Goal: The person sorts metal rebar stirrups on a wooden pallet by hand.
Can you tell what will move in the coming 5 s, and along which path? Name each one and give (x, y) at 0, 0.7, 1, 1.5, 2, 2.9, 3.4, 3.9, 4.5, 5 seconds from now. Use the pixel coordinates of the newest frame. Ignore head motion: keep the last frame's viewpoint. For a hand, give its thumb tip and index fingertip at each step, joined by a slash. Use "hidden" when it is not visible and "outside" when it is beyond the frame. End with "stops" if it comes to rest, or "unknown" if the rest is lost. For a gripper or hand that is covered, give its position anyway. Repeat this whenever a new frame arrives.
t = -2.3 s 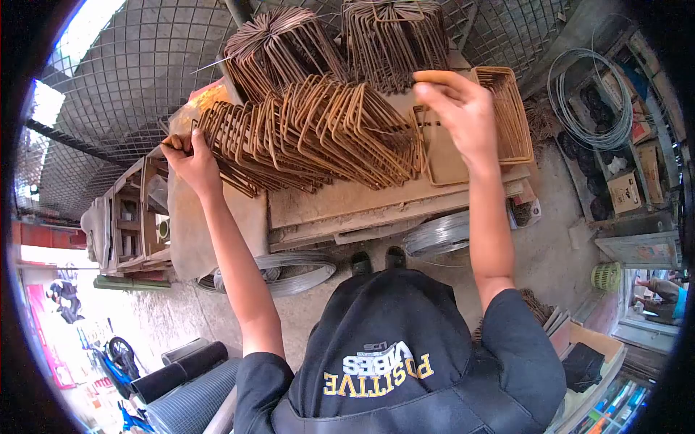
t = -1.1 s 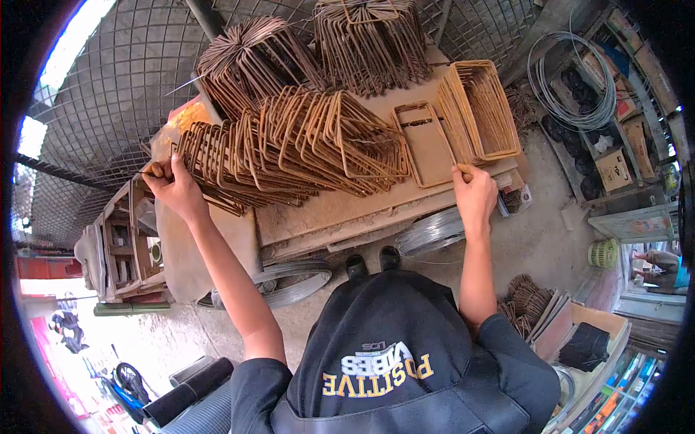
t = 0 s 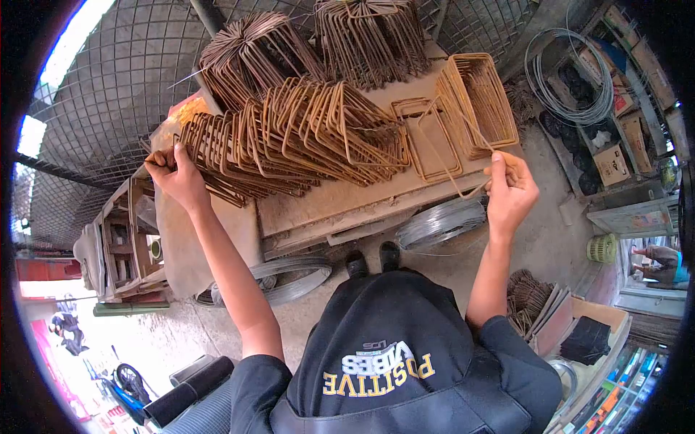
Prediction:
rusty rectangular rebar stirrup: (452, 149) (438, 152) (442, 153) (434, 146) stops
right hand: (498, 156)/(495, 155) (486, 173)/(479, 175) (487, 176)/(480, 175) (463, 175)/(462, 169) (413, 146)/(411, 127) (403, 122)/(401, 115) (414, 122)/(413, 112) (439, 132)/(428, 121) (427, 125)/(421, 116) (431, 134)/(423, 125)

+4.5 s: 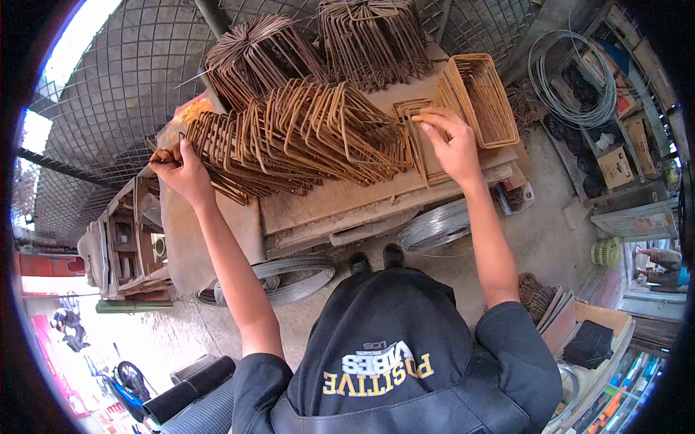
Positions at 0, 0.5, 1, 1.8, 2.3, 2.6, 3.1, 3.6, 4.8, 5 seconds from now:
rusty rectangular rebar stirrup: (433, 144) (433, 144) (433, 144) (436, 145) (443, 138) (429, 136) (388, 119) (385, 132) hidden hidden
right hand: (426, 125)/(421, 116) (430, 133)/(423, 125) (437, 151)/(430, 137) (468, 173)/(471, 177) (476, 115)/(481, 116) (442, 98)/(447, 97) (363, 86)/(364, 75) (369, 144)/(364, 96) (343, 151)/(339, 107) (408, 133)/(413, 108)

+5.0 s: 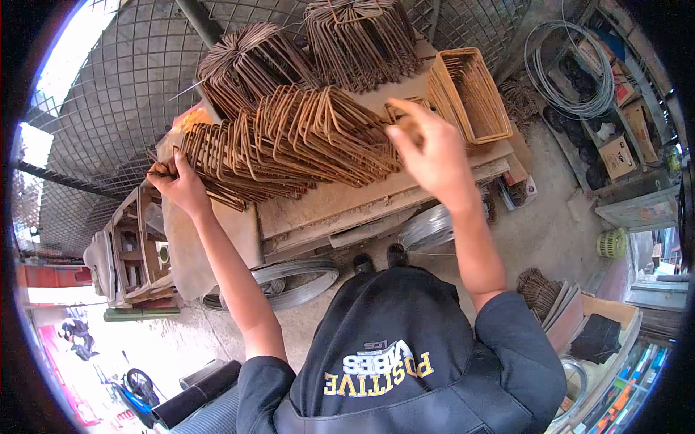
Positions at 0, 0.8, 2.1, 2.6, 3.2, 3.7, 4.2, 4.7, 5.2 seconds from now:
rusty rectangular rebar stirrup: (422, 138) (427, 130) (378, 135) hidden hidden hidden hidden hidden hidden
rusty rectangular rebar stirrup: hidden (417, 138) (417, 136) (417, 136) (404, 122) (402, 123) (417, 133) (401, 121) (415, 124)
right hand: (392, 133)/(396, 107) (453, 144)/(456, 141) (439, 162)/(455, 152) (446, 158)/(455, 157) (427, 138)/(432, 133) (418, 128)/(418, 122) (440, 153)/(444, 135) (430, 134)/(425, 116) (444, 136)/(441, 117)

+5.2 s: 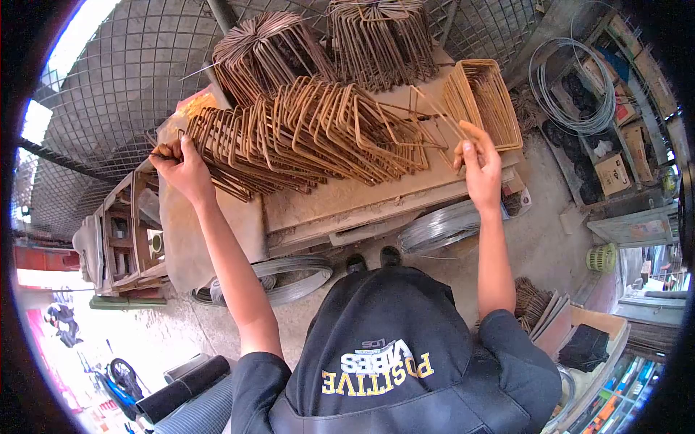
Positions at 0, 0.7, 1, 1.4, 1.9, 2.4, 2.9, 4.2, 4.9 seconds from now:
rusty rectangular rebar stirrup: (437, 127) (393, 128) (392, 128) (392, 128) (392, 128) (392, 128) hidden hidden hidden
left hand: (184, 135)/(171, 152) (183, 134)/(171, 150) (182, 134)/(170, 150) (181, 133)/(169, 148) (180, 135)/(169, 149) (180, 135)/(170, 149) (172, 134)/(171, 147) (160, 150)/(167, 134) (156, 158)/(171, 143)
right hand: (463, 141)/(460, 123) (375, 103)/(382, 70) (423, 115)/(419, 111) (412, 131)/(401, 126) (421, 136)/(418, 133) (413, 113)/(408, 109) (422, 111)/(421, 103) (467, 122)/(451, 116) (458, 96)/(432, 85)

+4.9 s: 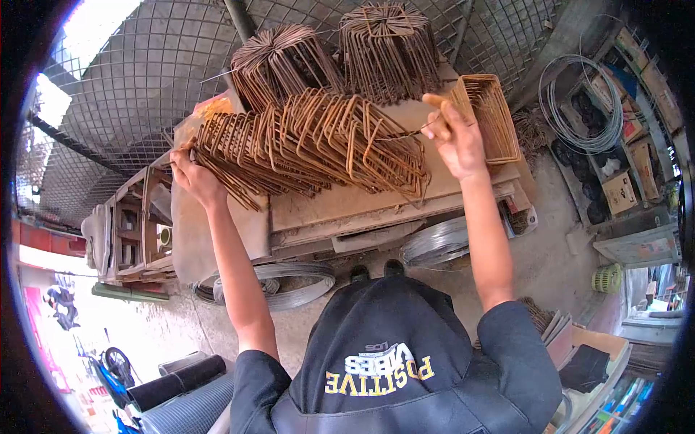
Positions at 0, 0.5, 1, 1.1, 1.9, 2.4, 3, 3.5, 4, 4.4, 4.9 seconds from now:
bundle of rusty rebar stirrups strung on a wire: (311, 144) (310, 146) (287, 146) (283, 146) (259, 153) (262, 149) (247, 149) (232, 141) (249, 145) (265, 140) (267, 144)
left hand: (173, 151)/(189, 140) (164, 155)/(178, 161) (145, 148)/(161, 162) (144, 150)/(160, 162) (148, 154)/(163, 166) (148, 154)/(162, 163) (141, 167)/(157, 175) (119, 162)/(133, 169) (136, 130)/(154, 150) (163, 126)/(180, 145) (168, 102)/(177, 130)
right hand: (451, 107)/(428, 97) (455, 101)/(421, 117) (409, 19)/(400, 49) (393, 2)/(386, 32) outside/(362, 6) (393, 66)/(371, 86) (332, 4)/(334, 32) outside outside/(391, 8) (419, 2)/(427, 21) (418, 4)/(433, 19)

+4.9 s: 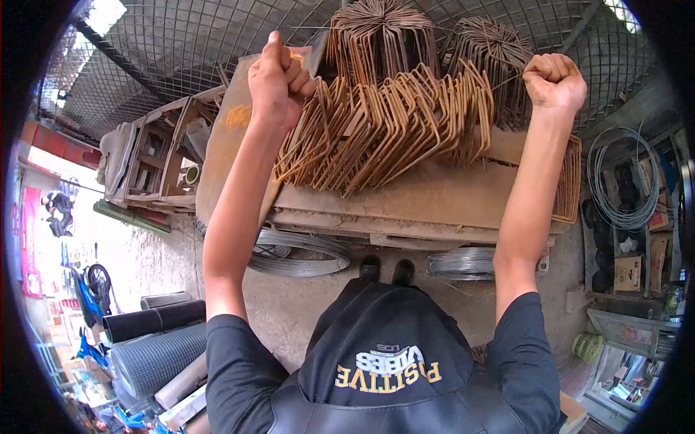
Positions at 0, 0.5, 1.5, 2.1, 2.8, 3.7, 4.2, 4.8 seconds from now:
bundle of rusty rebar stirrups strung on a wire: (380, 128) (370, 113) (354, 108) (382, 118) (380, 134) (343, 124) (348, 126) (365, 125)
left hand: (271, 34)/(274, 70) (213, 9)/(218, 40) (268, 26)/(270, 49) (311, 59)/(262, 40) (268, 62)/(242, 66) (225, 72)/(191, 78) (246, 76)/(220, 74) (258, 79)/(240, 75)
right hand: (559, 58)/(566, 78) (546, 30)/(558, 56) (552, 69)/(549, 91) (566, 126)/(542, 130) (514, 27)/(495, 55) (512, 74)/(502, 91) (532, 156)/(510, 157) (557, 174)/(553, 159)

